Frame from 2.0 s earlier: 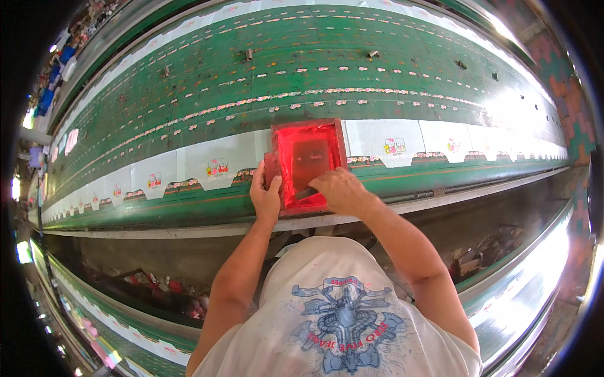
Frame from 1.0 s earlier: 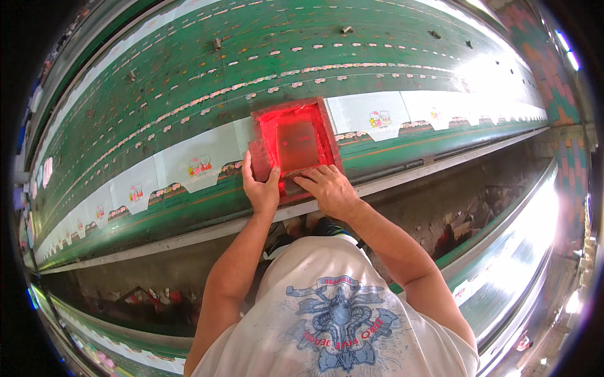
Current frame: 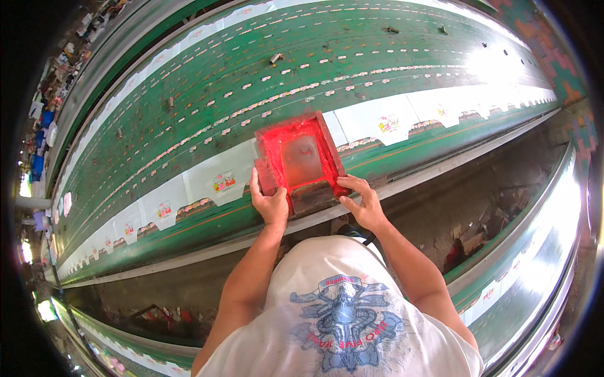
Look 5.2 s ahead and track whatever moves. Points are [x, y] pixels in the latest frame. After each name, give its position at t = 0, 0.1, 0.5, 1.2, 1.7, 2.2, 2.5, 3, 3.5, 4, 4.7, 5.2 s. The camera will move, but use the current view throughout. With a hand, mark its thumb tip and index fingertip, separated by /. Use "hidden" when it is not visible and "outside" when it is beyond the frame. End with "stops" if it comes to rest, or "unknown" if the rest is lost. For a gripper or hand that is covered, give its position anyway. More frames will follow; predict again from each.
red screen printing frame: [300, 162] [306, 161] [308, 162] [309, 161] [311, 159] [312, 163] [312, 163] [313, 159] [313, 157] [381, 135] [391, 136] [386, 138]
dark wooden squeegee: [311, 197] [311, 197] [311, 197] [317, 197] [319, 188] [304, 140] [314, 167] [326, 194] [385, 173] stops
left hand: [280, 185]/[255, 167] [284, 184]/[259, 165] [285, 186]/[260, 165] [289, 185]/[264, 167] [292, 184]/[267, 165] [281, 182]/[265, 168] [283, 184]/[267, 170] [288, 178]/[267, 165] [293, 181]/[266, 160] [361, 155]/[336, 135] [366, 159]/[340, 138] [372, 156]/[346, 137]
right hand: [340, 199]/[339, 182] [349, 200]/[347, 181] [370, 194]/[367, 177] [332, 213]/[322, 195] [336, 190]/[321, 182] [319, 139]/[303, 132] [329, 171]/[310, 162] [338, 201]/[320, 190] [350, 187]/[349, 172] [417, 166]/[412, 153] [432, 165]/[426, 154] [411, 177]/[401, 166]

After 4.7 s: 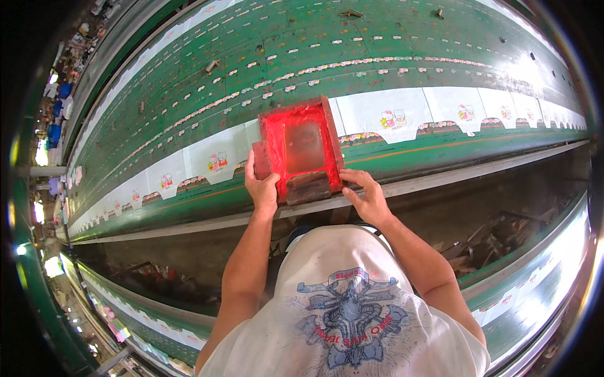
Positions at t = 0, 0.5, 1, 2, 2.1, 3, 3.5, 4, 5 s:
red screen printing frame: [302, 151] [303, 150] [309, 150] [309, 152] [306, 151] [307, 146] [335, 137] [395, 130] [385, 131]
dark wooden squeegee: [308, 188] [310, 185] [318, 123] [330, 181] [327, 181] [328, 174] [354, 171] stops
left hand: [276, 173]/[253, 149] [280, 171]/[256, 149] [279, 162]/[264, 145] [279, 165]/[265, 149] [278, 164]/[264, 148] [283, 163]/[260, 146] [315, 158]/[289, 134] [367, 148]/[342, 124] [364, 151]/[338, 126]
right hand: [344, 192]/[341, 176] [317, 200]/[303, 187] [319, 129]/[300, 120] [320, 201]/[303, 184] [318, 202]/[302, 185] [314, 209]/[302, 184] [372, 182]/[373, 164] [431, 175]/[427, 158] [436, 178]/[433, 167]

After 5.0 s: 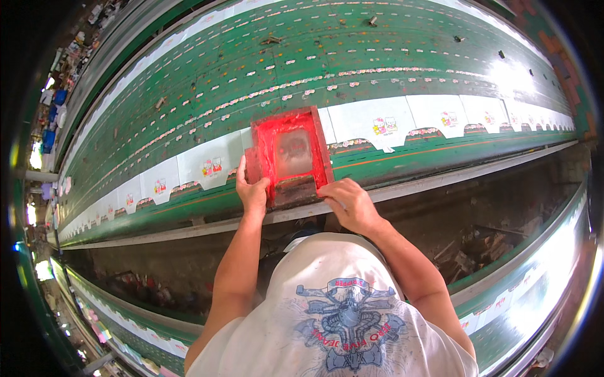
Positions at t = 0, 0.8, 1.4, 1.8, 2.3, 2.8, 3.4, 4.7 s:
dark wooden squeegee: [295, 192] [320, 162] [330, 168] [331, 159] [314, 139] [318, 186] [305, 184] [296, 170]
left hand: [267, 177]/[246, 155] [267, 159]/[256, 142] [271, 158]/[260, 143] [271, 158]/[261, 142] [269, 161]/[259, 146] [268, 161]/[257, 144] [263, 158]/[254, 142] [262, 153]/[256, 138]
right hand: [329, 203]/[322, 191] [310, 165]/[296, 157] [311, 172]/[301, 165] [308, 161]/[300, 156] [306, 140]/[287, 132] [303, 193]/[291, 182] [301, 202]/[294, 189] [295, 199]/[291, 190]

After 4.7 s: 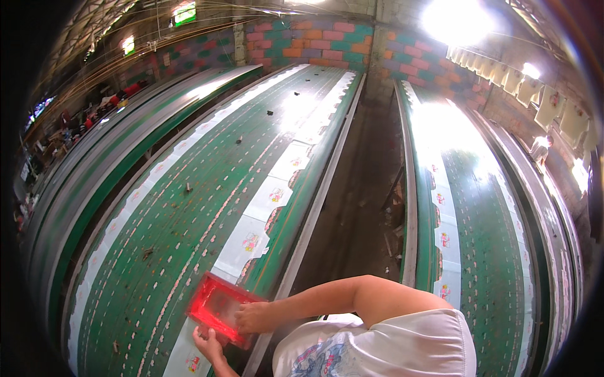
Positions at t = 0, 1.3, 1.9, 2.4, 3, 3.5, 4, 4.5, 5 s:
red screen printing frame: [225, 309] [237, 267] stops
dark wooden squeegee: [242, 320] hidden hidden [251, 302] stops
left hand: [211, 329]/[198, 325] [268, 218]/[273, 215] [273, 221]/[273, 217] [265, 220]/[271, 222] [302, 182]/[304, 187] [306, 181]/[306, 184] [307, 175]/[308, 178] [306, 181]/[308, 183] [217, 293]/[207, 293]
right hand: [256, 331]/[248, 329] [337, 218]/[332, 221] [348, 224]/[338, 223] [322, 215]/[324, 212] [299, 157]/[299, 159] [293, 152]/[293, 153] [298, 158]/[295, 148] [293, 164]/[290, 155] [290, 197]/[284, 195]

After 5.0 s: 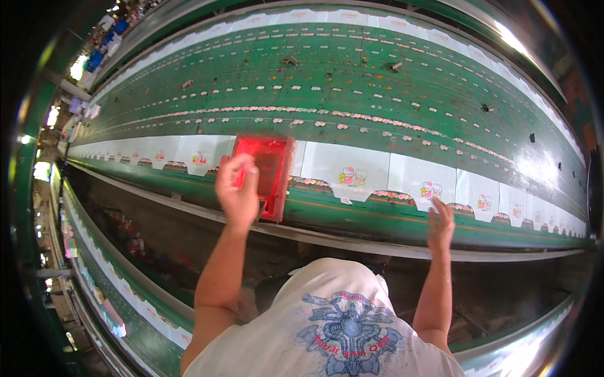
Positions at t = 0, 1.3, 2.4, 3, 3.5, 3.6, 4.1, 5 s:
red screen printing frame: [261, 176] [273, 171] [251, 153] [339, 184] [347, 191] stops
dark wooden squeegee: [261, 206] [261, 206] [261, 206] [261, 206] [261, 206] [261, 206] [261, 206] [347, 196]
left hand: [250, 170]/[244, 159] [239, 185]/[227, 160] [218, 176]/[203, 153] [310, 196]/[293, 168] [318, 200]/[305, 173] [318, 200]/[305, 173] [321, 200]/[308, 172] [312, 190]/[303, 173]
right hand: [431, 209]/[432, 200] [392, 312]/[397, 298] [386, 319]/[387, 307] [426, 273]/[420, 260] [425, 277]/[420, 263] [423, 277]/[418, 264] [381, 265]/[386, 265] [361, 200]/[347, 191]

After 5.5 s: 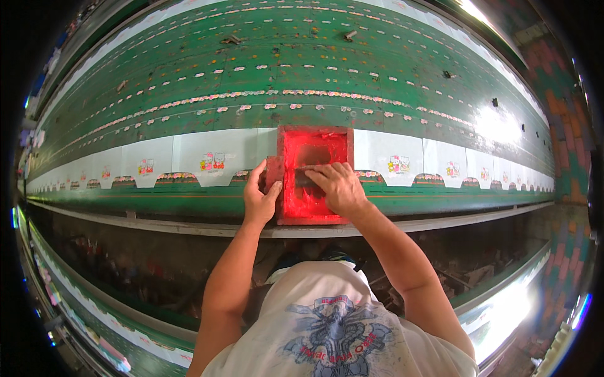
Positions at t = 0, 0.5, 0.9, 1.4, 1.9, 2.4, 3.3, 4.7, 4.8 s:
red screen printing frame: [314, 175] [313, 168] [314, 168] [321, 168] [392, 172] [388, 172] [392, 176] [393, 170] [392, 169]
dark wooden squeegee: [312, 173] [312, 208] [314, 210] [395, 209] stops
left hand: [280, 181]/[267, 159] [277, 176]/[266, 154] [281, 177]/[265, 157] [293, 184]/[274, 153] [366, 182]/[351, 154] [366, 185]/[350, 155] [370, 189]/[355, 159] [366, 183]/[353, 154] [367, 184]/[354, 154]
right hand: [323, 187]/[309, 171] [319, 224]/[307, 207] [325, 233]/[324, 217] [352, 219]/[355, 203] [413, 215]/[416, 200] [441, 209]/[441, 200] [406, 214]/[397, 202] [394, 231]/[397, 210] [403, 226]/[407, 208]

